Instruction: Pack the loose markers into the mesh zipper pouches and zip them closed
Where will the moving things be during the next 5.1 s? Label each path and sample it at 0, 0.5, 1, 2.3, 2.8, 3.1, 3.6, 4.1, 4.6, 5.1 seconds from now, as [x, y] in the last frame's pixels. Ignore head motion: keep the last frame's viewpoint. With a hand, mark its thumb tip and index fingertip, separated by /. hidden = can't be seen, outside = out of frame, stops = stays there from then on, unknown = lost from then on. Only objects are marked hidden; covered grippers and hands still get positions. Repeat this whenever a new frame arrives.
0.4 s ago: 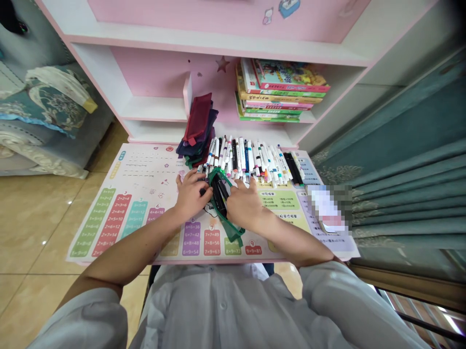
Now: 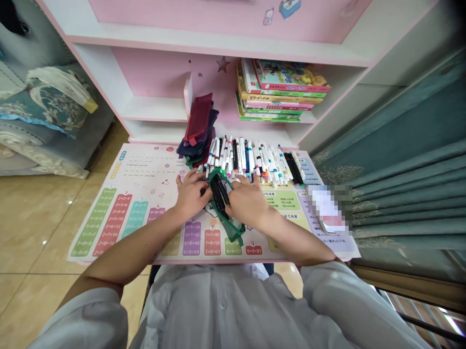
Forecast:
white marker with light blue band: hidden hidden [253, 162] [221, 191] [221, 196] stops
white marker: hidden hidden hidden hidden hidden [243, 153] [243, 153] [229, 193] [225, 192] [221, 192]
right hand: [228, 202]/[229, 198] [255, 164]/[258, 164] [251, 165]/[260, 161] [225, 202]/[227, 195] [236, 170]/[238, 173] [242, 162]/[245, 164] [244, 165]/[245, 165] [235, 201]/[235, 205] [230, 209]/[229, 205] [223, 203]/[225, 201]

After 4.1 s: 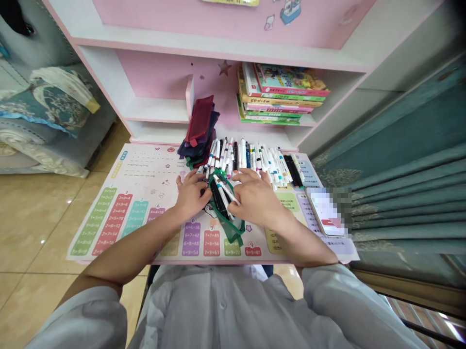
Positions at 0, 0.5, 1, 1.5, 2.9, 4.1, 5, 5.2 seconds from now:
green mesh zipper pouch: [226, 207] [223, 207] [223, 207] [220, 209] [212, 192] [200, 189] stops
left hand: [207, 189]/[209, 194] [207, 189]/[209, 194] [205, 189]/[209, 192] [198, 193]/[208, 194] [195, 197]/[195, 183] [225, 186]/[223, 190] [234, 186]/[232, 191] [234, 185]/[231, 191]
right hand: [235, 202]/[234, 206] [229, 210]/[229, 206] [223, 204]/[225, 202] [230, 176]/[216, 170] [231, 190]/[236, 194] [229, 193]/[236, 196] stops

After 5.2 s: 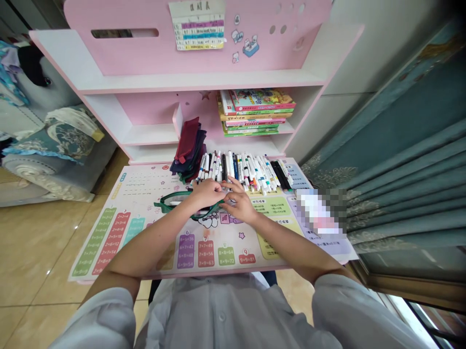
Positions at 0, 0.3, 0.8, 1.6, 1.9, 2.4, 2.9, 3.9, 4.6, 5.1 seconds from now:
left hand: [222, 195]/[220, 200] [218, 195]/[217, 202] [213, 198]/[215, 204] [215, 197]/[214, 205] [218, 195]/[217, 203] [215, 196]/[216, 203] [208, 196]/[208, 204] [201, 197]/[199, 205] [197, 197]/[195, 205] [194, 196]/[194, 205]

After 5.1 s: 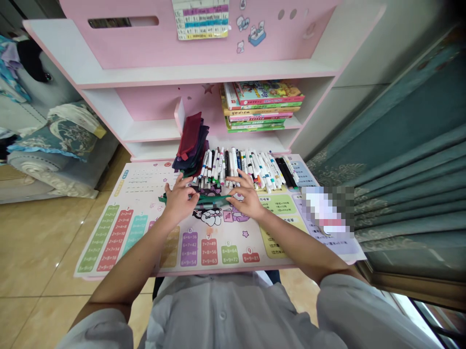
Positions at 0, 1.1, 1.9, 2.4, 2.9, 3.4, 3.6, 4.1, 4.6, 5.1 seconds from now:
left hand: [197, 194]/[196, 203] [187, 193]/[186, 201] [178, 193]/[179, 201] [174, 194]/[175, 201] [170, 193]/[170, 201] [164, 193]/[165, 200] [162, 193]/[163, 200] [162, 193]/[162, 200] [189, 210]/[189, 197] [181, 209]/[178, 202]
right hand: [226, 196]/[230, 199] [229, 195]/[232, 197] [229, 194]/[232, 196] [229, 194]/[232, 197] [230, 194]/[233, 197] [230, 194]/[233, 196] [229, 193]/[233, 196] [230, 193]/[232, 196] [228, 194]/[230, 196] [228, 196]/[228, 189]

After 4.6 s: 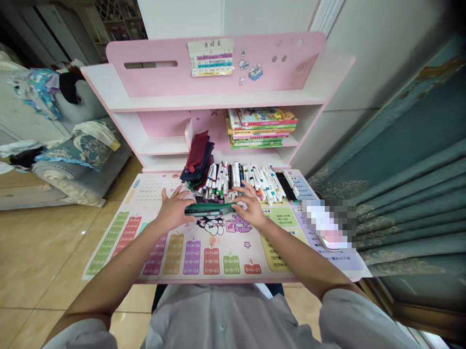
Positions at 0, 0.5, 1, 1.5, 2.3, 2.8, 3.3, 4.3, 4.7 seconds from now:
green mesh zipper pouch: [209, 209] [200, 204] [160, 186] [181, 173] [181, 171] [177, 176] stops
dark red mesh zipper pouch: [197, 152] [197, 152] [197, 152] [197, 152] [197, 152] [198, 151] [199, 142] [230, 211] [229, 216]
left hand: [194, 218]/[195, 206] [187, 217]/[184, 209] [167, 189]/[160, 195] [181, 173]/[176, 174] [177, 167]/[174, 172] [196, 160]/[191, 165] [189, 156]/[187, 160] [210, 214]/[209, 218] [207, 215]/[202, 211]
right hand: [231, 204]/[233, 206] [232, 206]/[231, 199] [232, 206]/[233, 195] [232, 206]/[231, 198] [232, 206]/[230, 199] [232, 206]/[230, 199] [232, 205]/[230, 199] [221, 214]/[224, 216] [222, 214]/[225, 218]

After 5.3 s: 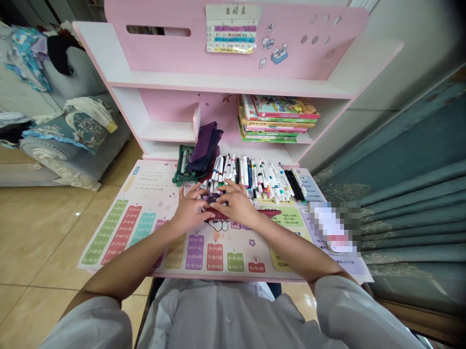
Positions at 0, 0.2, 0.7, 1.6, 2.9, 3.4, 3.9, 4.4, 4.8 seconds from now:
right hand: [210, 204]/[217, 209] [206, 206]/[213, 210] [208, 206]/[211, 210] [217, 209]/[218, 213] [221, 209]/[224, 213] [222, 210]/[225, 214] [223, 210]/[226, 213] [226, 210]/[230, 212] [228, 210]/[233, 213]

